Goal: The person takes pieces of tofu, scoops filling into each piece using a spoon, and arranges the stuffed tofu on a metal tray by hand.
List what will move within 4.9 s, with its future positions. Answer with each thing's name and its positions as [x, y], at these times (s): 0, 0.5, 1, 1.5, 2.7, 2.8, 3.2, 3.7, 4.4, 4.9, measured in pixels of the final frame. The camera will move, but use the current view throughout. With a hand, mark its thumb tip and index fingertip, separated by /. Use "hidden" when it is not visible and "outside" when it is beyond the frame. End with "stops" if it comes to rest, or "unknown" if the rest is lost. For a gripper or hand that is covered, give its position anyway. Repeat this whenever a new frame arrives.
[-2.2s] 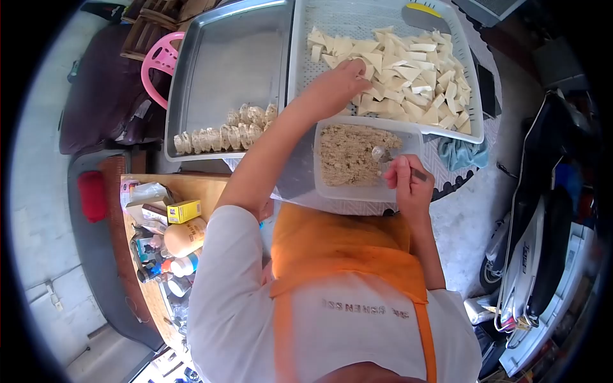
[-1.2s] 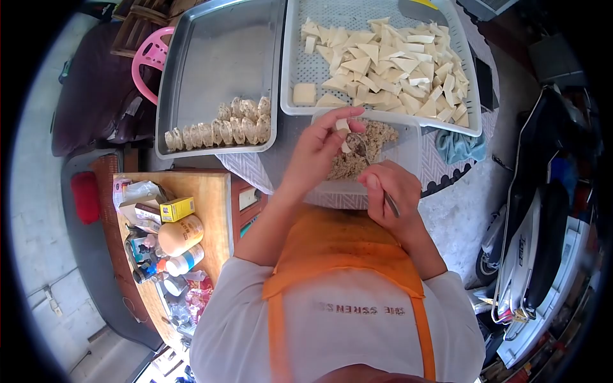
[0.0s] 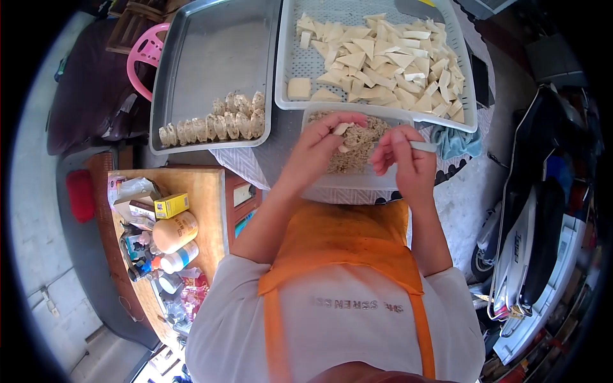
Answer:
metal spoon: [395, 145] [399, 136] [396, 136] [423, 149] [379, 145] [394, 143] [395, 147] [401, 144] [388, 147] [395, 146]
triangular tofu piece: [342, 134] [333, 124] [325, 121] [342, 133] [333, 131] [338, 133] [345, 139] [358, 133] [343, 144] [358, 138]
left hand: [342, 140]/[362, 122] [333, 122]/[340, 121] [331, 117]/[336, 113] [344, 129]/[355, 132] [312, 109]/[345, 113] [323, 108]/[348, 119] [340, 119]/[342, 153] [360, 137]/[366, 117] [339, 117]/[340, 147] [359, 122]/[374, 133]
right hand: [394, 135]/[384, 142] [398, 128]/[388, 145] [408, 122]/[390, 135] [439, 143]/[421, 156] [398, 138]/[382, 144] [414, 140]/[398, 145] [413, 141]/[397, 147] [423, 137]/[406, 143] [397, 140]/[386, 146] [397, 140]/[386, 153]

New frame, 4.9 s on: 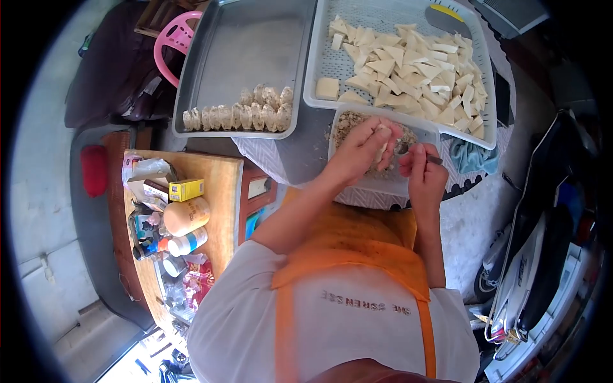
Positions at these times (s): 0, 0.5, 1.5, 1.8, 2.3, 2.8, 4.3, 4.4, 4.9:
metal spoon: [417, 153] [414, 156] [433, 160] [411, 162] [434, 154] [423, 158] stops
triangular tofu piece: [382, 142] [384, 143] [389, 147] [385, 146] [376, 143] hidden [379, 147] [380, 149] [278, 112]
left hand: [386, 126]/[398, 139] [377, 123]/[384, 147] [358, 109]/[393, 131] [355, 112]/[389, 134] [371, 119]/[385, 135] [371, 124]/[382, 146] [379, 125]/[389, 142] [379, 125]/[386, 145] [249, 59]/[250, 56]
right hand: [419, 148]/[407, 159] [418, 149]/[408, 155] [451, 161]/[433, 162] [413, 157]/[404, 159] [451, 154]/[432, 157] [437, 154]/[423, 159] [427, 149]/[415, 153] [427, 150]/[415, 154] [425, 151]/[411, 161]

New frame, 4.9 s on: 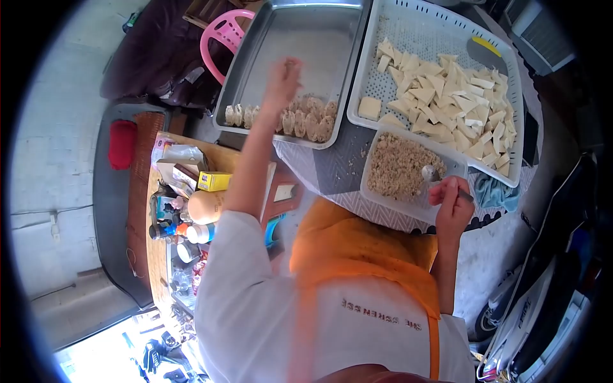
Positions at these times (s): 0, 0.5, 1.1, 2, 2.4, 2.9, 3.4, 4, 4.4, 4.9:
metal spoon: [446, 185] [445, 184] [446, 184] [448, 183] [422, 186] [448, 167] [434, 166] [441, 175] [470, 188] [461, 186]
triangular tofu piece: [324, 124] [271, 101] [282, 99] stops
triangular tofu piece: hidden hidden hidden [391, 141] [402, 146] [381, 143] [387, 145] [417, 160] [407, 162] [405, 160]
left hand: [300, 67]/[301, 64] [282, 89]/[284, 95] [369, 74]/[369, 73] [398, 139]/[408, 124] [398, 151]/[414, 131] [380, 147]/[393, 132] [380, 149]/[400, 135] [415, 168]/[427, 159] [410, 161]/[415, 161] [413, 158]/[419, 157]
right hand: [453, 181]/[439, 188] [452, 179]/[439, 186] [450, 180]/[440, 182] [455, 184]/[445, 184] [421, 194]/[419, 192] [450, 165]/[435, 168] [449, 159]/[432, 164] [427, 168]/[426, 167] [475, 178]/[463, 186] [473, 180]/[459, 186]

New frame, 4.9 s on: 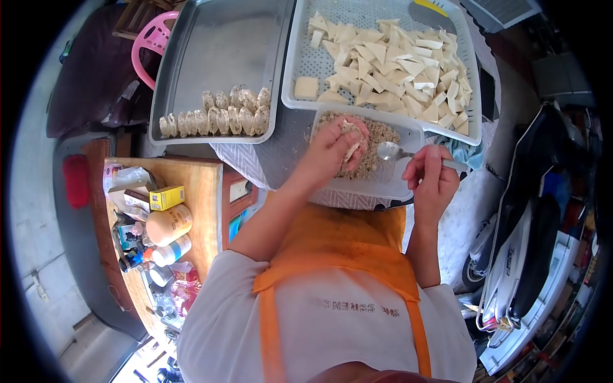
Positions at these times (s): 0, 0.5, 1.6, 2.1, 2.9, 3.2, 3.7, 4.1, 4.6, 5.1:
metal spoon: [420, 157] [374, 154] [401, 160] [412, 158] [406, 153] [399, 154] [396, 156] [380, 152] [406, 153] [425, 153]
triangular tofu piece: [351, 139] [343, 137] hidden [369, 141] [348, 136] [346, 143] [345, 141] [344, 141] [354, 145] [348, 141]
left hand: [360, 135]/[367, 133] [339, 116]/[359, 121] [345, 116]/[342, 147] [371, 144]/[378, 124] [355, 123]/[364, 128] [352, 120]/[357, 139] [346, 119]/[344, 154] [346, 117]/[357, 126] [359, 128]/[371, 133] [355, 126]/[364, 138]
right hand: [433, 149]/[417, 158] [378, 149]/[369, 155] [416, 155]/[402, 162] [420, 149]/[403, 155] [420, 147]/[406, 152] [407, 146]/[394, 154] [401, 148]/[390, 155] [374, 147]/[366, 159] [423, 144]/[408, 150] [437, 148]/[419, 157]

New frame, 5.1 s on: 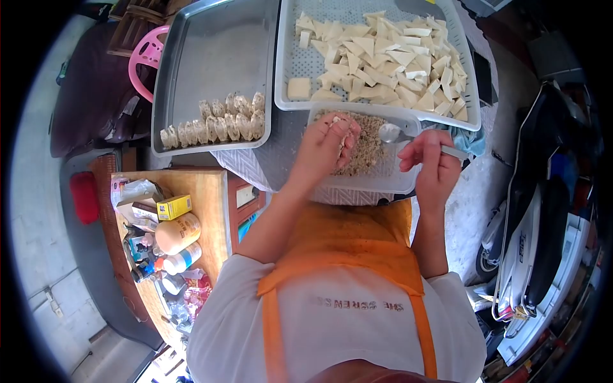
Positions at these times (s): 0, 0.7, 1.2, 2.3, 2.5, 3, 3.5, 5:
metal spoon: [420, 142] [393, 147] [396, 151] [411, 148] [405, 149] [402, 150] [401, 150] [405, 140]
triangular tofu piece: [341, 137] hidden hidden [349, 139] [345, 141] [348, 154] hidden hidden
left hand: [346, 121]/[356, 132] [345, 123]/[344, 148] [334, 113]/[341, 144] [355, 127]/[363, 136] [348, 122]/[355, 134] [350, 125]/[348, 158] [335, 118]/[340, 147] [346, 121]/[354, 133]
right hand: [431, 135]/[414, 146] [398, 139]/[388, 153] [398, 143]/[388, 154] [426, 142]/[411, 147] [416, 142]/[403, 149] [411, 143]/[398, 151] [412, 144]/[399, 150] [407, 139]/[402, 143]

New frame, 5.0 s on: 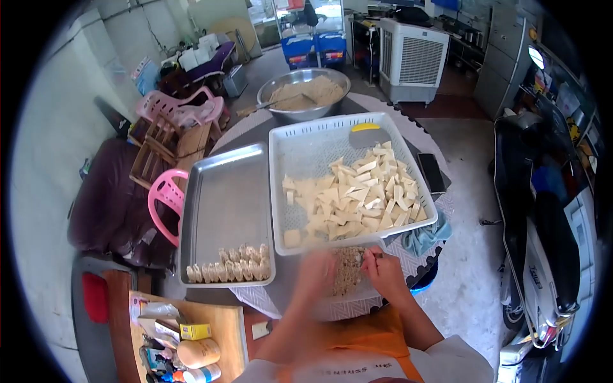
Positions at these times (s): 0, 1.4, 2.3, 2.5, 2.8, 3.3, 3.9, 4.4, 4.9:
metal spoon: [368, 257] [378, 257] [372, 267] [372, 266] [372, 266] [372, 266] [374, 269] [356, 271] [347, 284]
triangular tofu piece: hidden [337, 261] [241, 255] [228, 253] [212, 251] [220, 256] stops
narrow tofu piece: [290, 197] [290, 197] [290, 197] [290, 197] [290, 197] [290, 197] [306, 229] [324, 265] [334, 267]
left hand: [324, 256]/[332, 263] [344, 264]/[341, 248] [262, 232]/[264, 241] [216, 224]/[216, 221] [214, 244]/[214, 239] [227, 224]/[226, 229] [288, 196]/[287, 186] [325, 265]/[328, 249] [334, 268]/[341, 254]
right hand: [368, 255]/[367, 259] [390, 248]/[380, 257] [374, 261]/[370, 272] [372, 261]/[368, 270] [371, 264]/[368, 269] [368, 275]/[372, 266] [373, 280]/[374, 268] [360, 279]/[358, 278] [343, 284]/[341, 283]

